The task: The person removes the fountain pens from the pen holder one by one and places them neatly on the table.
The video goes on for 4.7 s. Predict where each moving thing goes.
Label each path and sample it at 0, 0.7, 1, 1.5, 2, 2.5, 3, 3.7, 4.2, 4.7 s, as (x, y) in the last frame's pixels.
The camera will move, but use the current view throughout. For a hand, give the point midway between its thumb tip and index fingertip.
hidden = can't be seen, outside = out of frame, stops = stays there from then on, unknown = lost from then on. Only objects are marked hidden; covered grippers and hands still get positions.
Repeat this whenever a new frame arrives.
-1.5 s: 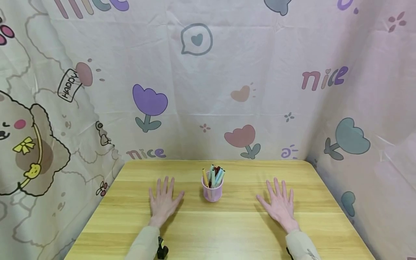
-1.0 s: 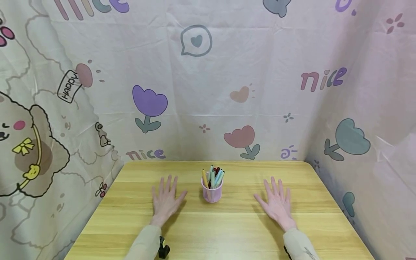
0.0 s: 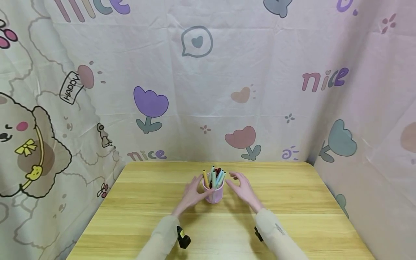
pale green fountain pen: (220, 181) (220, 181) (220, 181) (221, 183) (228, 178) (242, 181) (248, 192) (247, 202) stops
right hand: (224, 178) (217, 179) (217, 181) (219, 183) (229, 171) (240, 169) (243, 183) (241, 197) (239, 199) (239, 200)

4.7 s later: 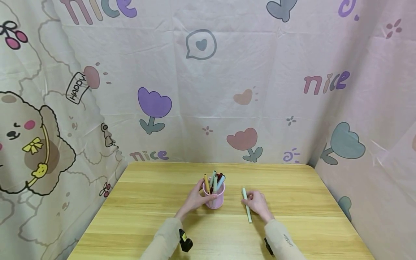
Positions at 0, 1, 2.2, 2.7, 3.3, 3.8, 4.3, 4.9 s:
right hand: (240, 201) (241, 201) (241, 201) (241, 201) (242, 197) (235, 190) (227, 184) (219, 183)

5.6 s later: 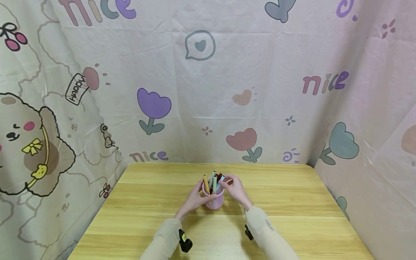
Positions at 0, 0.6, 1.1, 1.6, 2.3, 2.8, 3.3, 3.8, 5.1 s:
light blue fountain pen: (220, 183) (221, 183) (223, 182) (227, 177) (252, 179) (256, 182) (258, 190) (255, 198) (252, 204)
right hand: (216, 184) (218, 185) (220, 180) (229, 171) (246, 164) (250, 176) (250, 187) (250, 196) (247, 202)

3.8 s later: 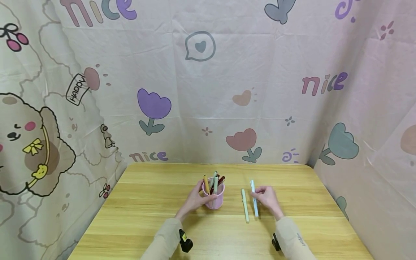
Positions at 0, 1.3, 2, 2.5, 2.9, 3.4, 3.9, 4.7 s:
light blue fountain pen: (255, 198) (251, 204) stops

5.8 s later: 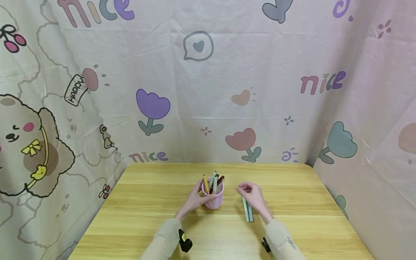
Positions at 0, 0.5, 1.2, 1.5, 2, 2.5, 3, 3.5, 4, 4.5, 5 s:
pale green fountain pen: (215, 185) (215, 185) (215, 185) (215, 185) (215, 185) (218, 183) (224, 176) (239, 171) (252, 179) (257, 189) (258, 196)
right hand: (234, 190) (221, 186) (210, 187) (211, 186) (211, 186) (214, 182) (224, 171) (240, 166) (251, 171) (254, 181) (253, 189)

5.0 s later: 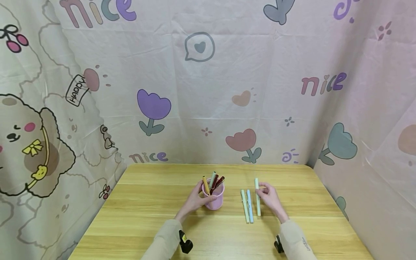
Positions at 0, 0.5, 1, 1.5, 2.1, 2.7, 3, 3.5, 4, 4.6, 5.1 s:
pale green fountain pen: (258, 196) (256, 200) (256, 204) (257, 205) stops
right hand: (253, 190) (253, 194) (252, 197) (252, 200) (251, 200) (250, 200) (250, 200) (250, 200) (250, 200) (251, 199) (249, 192)

